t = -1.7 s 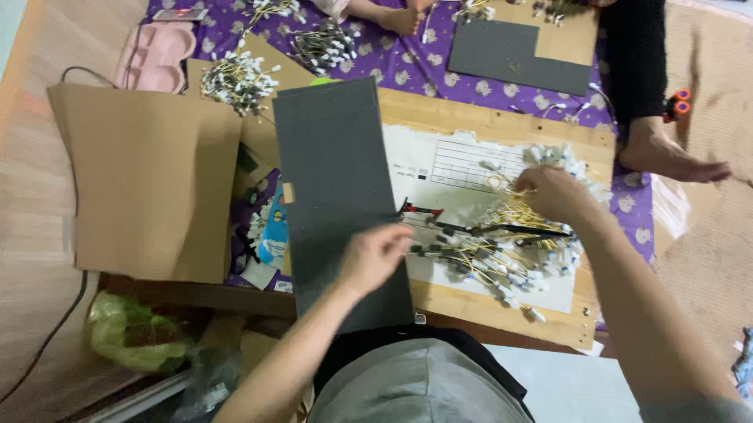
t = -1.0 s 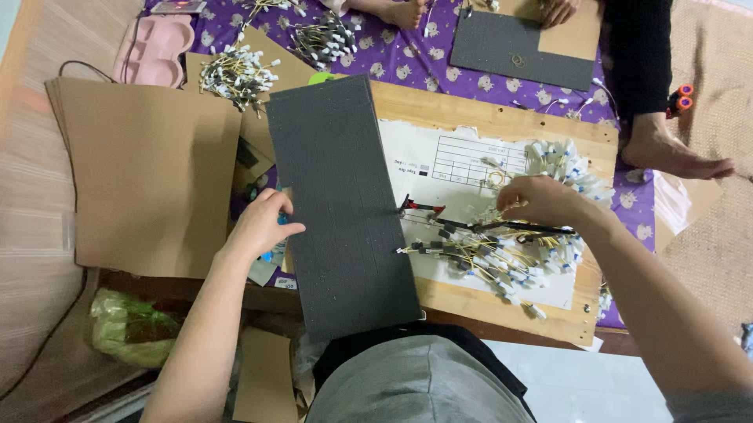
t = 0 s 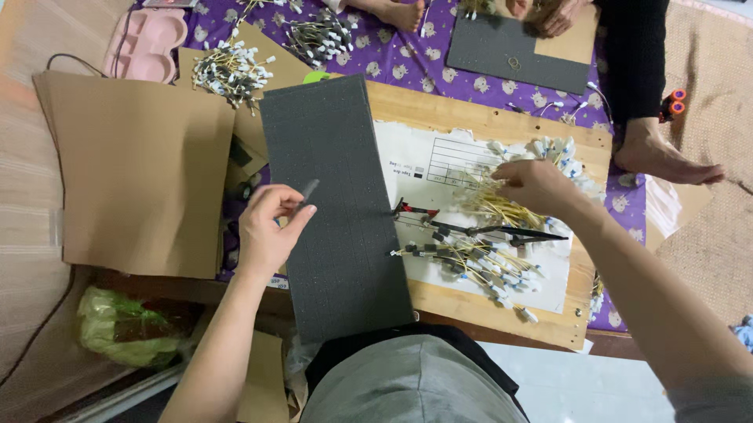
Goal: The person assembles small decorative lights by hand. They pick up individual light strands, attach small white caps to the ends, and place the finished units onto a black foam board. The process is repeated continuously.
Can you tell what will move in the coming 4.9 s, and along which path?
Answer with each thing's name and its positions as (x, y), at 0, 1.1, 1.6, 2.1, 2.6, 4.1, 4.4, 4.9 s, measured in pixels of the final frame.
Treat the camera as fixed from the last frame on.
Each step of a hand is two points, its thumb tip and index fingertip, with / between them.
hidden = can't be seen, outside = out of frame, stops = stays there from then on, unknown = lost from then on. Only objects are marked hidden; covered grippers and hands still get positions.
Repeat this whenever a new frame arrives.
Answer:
small gray foam square: (308, 192) (359, 209) (376, 213) (425, 219) (424, 219) (433, 235) (432, 246) hidden
yellow wire with white connectors: hidden (429, 197) (424, 210) (427, 211) (429, 210) (430, 235) (430, 247) (437, 251)
left hand: (312, 208)/(299, 200) (352, 216)/(353, 209) (369, 220)/(369, 218) (418, 226)/(418, 226) (421, 218)/(420, 224) (437, 248)/(440, 206) (440, 257)/(446, 230) (429, 265)/(432, 259)
right hand: (498, 195)/(498, 175) (442, 198)/(439, 192) (436, 210)/(434, 204) (436, 218)/(431, 205) (438, 219)/(438, 206) (449, 235)/(449, 244) (448, 245)/(448, 253) (451, 237)/(456, 238)

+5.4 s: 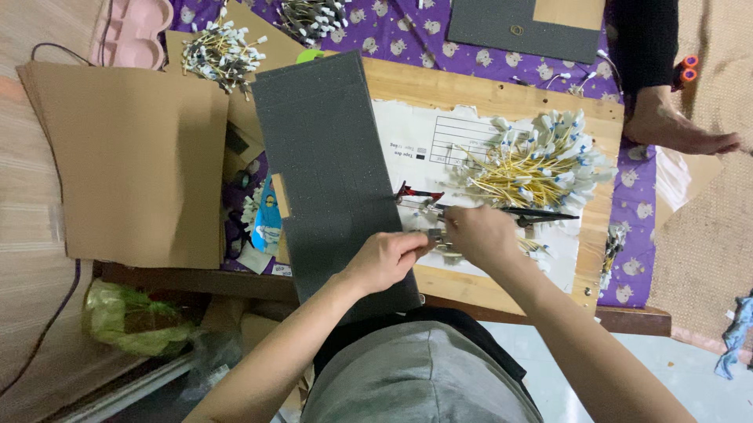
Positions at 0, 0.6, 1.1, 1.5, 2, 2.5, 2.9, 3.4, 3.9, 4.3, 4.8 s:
dark gray foam sheet on brown backing: (335, 193) (335, 193) (335, 193) (331, 215) (325, 217) (331, 215) (330, 200) stops
small gray foam square: hidden hidden hidden (288, 185) (300, 184) (315, 182) (328, 181) (417, 206) (418, 205) (417, 197) (415, 210)
yellow wire with white connectors: hidden (438, 199) (428, 196) (421, 197) (415, 193) (416, 195) (420, 195) (422, 199) (422, 200) (423, 197) (417, 210)
left hand: (422, 249)/(429, 241) (311, 203)/(280, 187) (312, 203)/(288, 193) (306, 187)/(291, 192) (285, 181)/(284, 190) (284, 175)/(282, 184) (331, 200)/(324, 198) (412, 215)/(409, 224) (415, 205)/(408, 219) (388, 202)/(420, 217) (416, 220)/(417, 202)
right hand: (451, 221)/(454, 221) (457, 208)/(451, 194) (440, 206)/(436, 196) (431, 206)/(430, 196) (424, 197)/(420, 188) (427, 199)/(422, 193) (430, 206)/(424, 189) (432, 206)/(425, 193) (432, 209)/(426, 194) (439, 200)/(437, 193) (435, 218)/(436, 210)

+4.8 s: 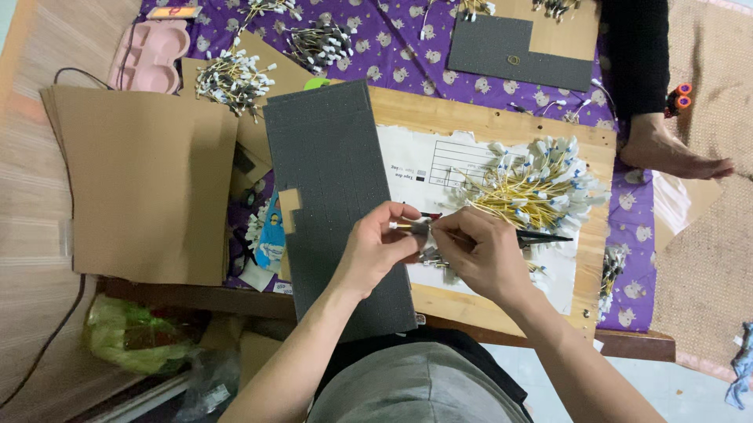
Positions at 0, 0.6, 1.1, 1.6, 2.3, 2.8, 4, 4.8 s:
small gray foam square: hidden hidden hidden hidden (300, 208) (417, 235) (425, 227) (426, 221)
yellow wire with white connectors: hidden hidden hidden hidden (437, 202) (424, 218) stops
left hand: (420, 237)/(422, 220) (422, 258)/(421, 217) (454, 264)/(455, 254) (311, 223)/(288, 204) (298, 210)/(286, 206) (403, 236)/(404, 229) (421, 227)/(425, 235) (409, 230)/(424, 251)
right hand: (439, 236)/(440, 228) (447, 250)/(445, 252) (493, 215)/(490, 210) (480, 179)/(480, 177) (449, 207)/(448, 202) (429, 226)/(430, 201) (433, 227)/(433, 209) (440, 217)/(440, 211)

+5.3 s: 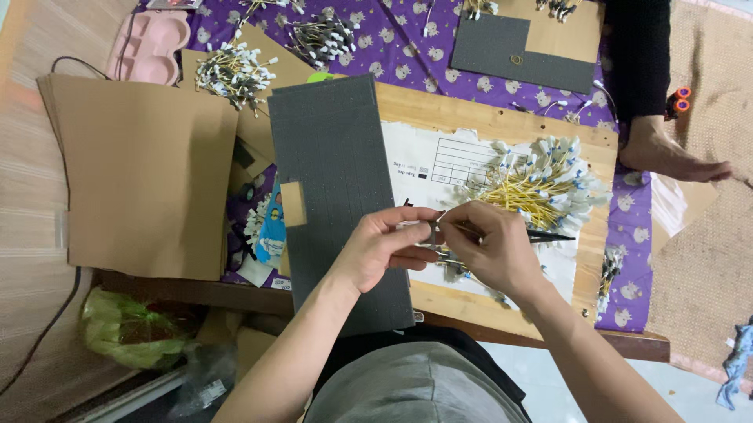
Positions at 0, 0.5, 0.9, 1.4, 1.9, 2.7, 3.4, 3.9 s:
dark gray foam sheet on brown backing: (340, 211) (340, 211) (340, 211) (340, 211) (340, 211) (338, 231) stops
small gray foam square: hidden hidden hidden hidden hidden (311, 194) (419, 236) (424, 229)
yellow wire with white connectors: (433, 227) (428, 227) (429, 245) hidden hidden hidden hidden hidden
yellow wire with white connectors: hidden hidden hidden hidden hidden (472, 201) (425, 220) (427, 219)
left hand: (418, 224)/(433, 213) (397, 208)/(419, 193) (432, 256)/(438, 211) (448, 254)/(449, 241) (312, 225)/(289, 201) (307, 194)/(308, 194) (409, 239)/(412, 237) (416, 231)/(418, 231)
right hand: (448, 230)/(445, 221) (449, 243)/(448, 235) (453, 247)/(453, 250) (517, 185)/(513, 180) (519, 208)/(524, 210) (480, 204)/(481, 202) (434, 230)/(434, 218) (433, 226)/(434, 216)

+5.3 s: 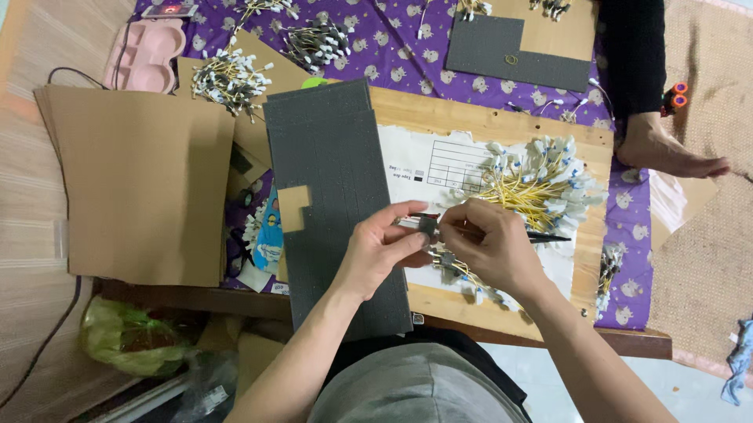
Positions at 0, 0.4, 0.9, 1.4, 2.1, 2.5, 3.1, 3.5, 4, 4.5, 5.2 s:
small gray foam square: (427, 224) (432, 234) (436, 243) hidden hidden hidden hidden hidden hidden hidden hidden
small gray foam square: hidden hidden hidden hidden hidden hidden (303, 209) (404, 228) (418, 226) (424, 222) (418, 225)
yellow wire with white connectors: (427, 224) (431, 234) (432, 244) hidden hidden hidden hidden hidden hidden hidden hidden
yellow wire with white connectors: hidden hidden hidden hidden hidden hidden (429, 204) (443, 204) (444, 207) (457, 211) (454, 216)
left hand: (422, 236)/(427, 205) (396, 208)/(417, 193) (429, 254)/(428, 205) (439, 259)/(442, 246) (309, 240)/(293, 217) (310, 236)/(303, 210) (314, 217)/(291, 211) (395, 235)/(396, 228) (410, 233)/(411, 232) (408, 230)/(428, 244) (409, 227)/(414, 213)
right hand: (447, 231)/(447, 224) (451, 246)/(447, 234) (453, 256)/(450, 245) (512, 196)/(494, 198) (551, 204)/(554, 203) (545, 183)/(547, 178) (427, 219)/(433, 213) (431, 224)/(434, 216) (431, 226)/(432, 220) (437, 220)/(439, 214) (437, 232)/(438, 228)

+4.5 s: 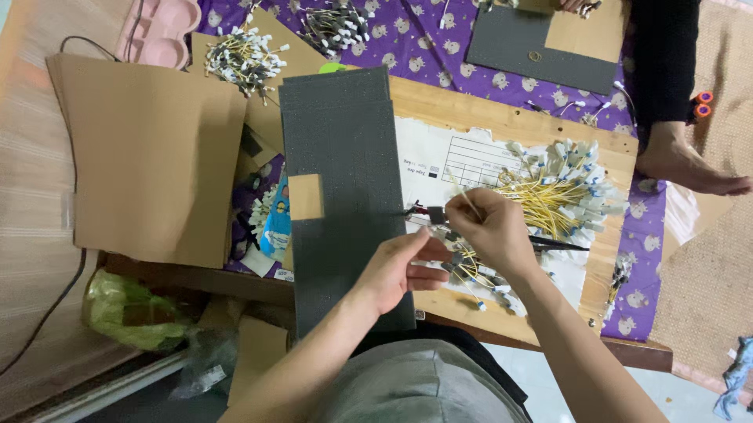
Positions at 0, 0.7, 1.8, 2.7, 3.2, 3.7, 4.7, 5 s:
small gray foam square: hidden hidden hidden hidden (329, 190) (422, 227) (432, 222) (431, 219)
yellow wire with white connectors: (472, 206) (470, 211) (544, 186) (430, 208) (428, 206) (431, 215) stops
left hand: (420, 223)/(439, 238) (423, 220)/(429, 206) (456, 236)/(460, 226) (346, 205)/(329, 198) (333, 201)/(326, 194) (414, 235)/(409, 229) (428, 230)/(417, 227) (422, 226)/(414, 222)
right hand: (451, 214)/(452, 208) (452, 226)/(453, 222) (531, 193)/(521, 183) (435, 217)/(427, 207) (434, 213)/(428, 202) (443, 223)/(433, 206) stops

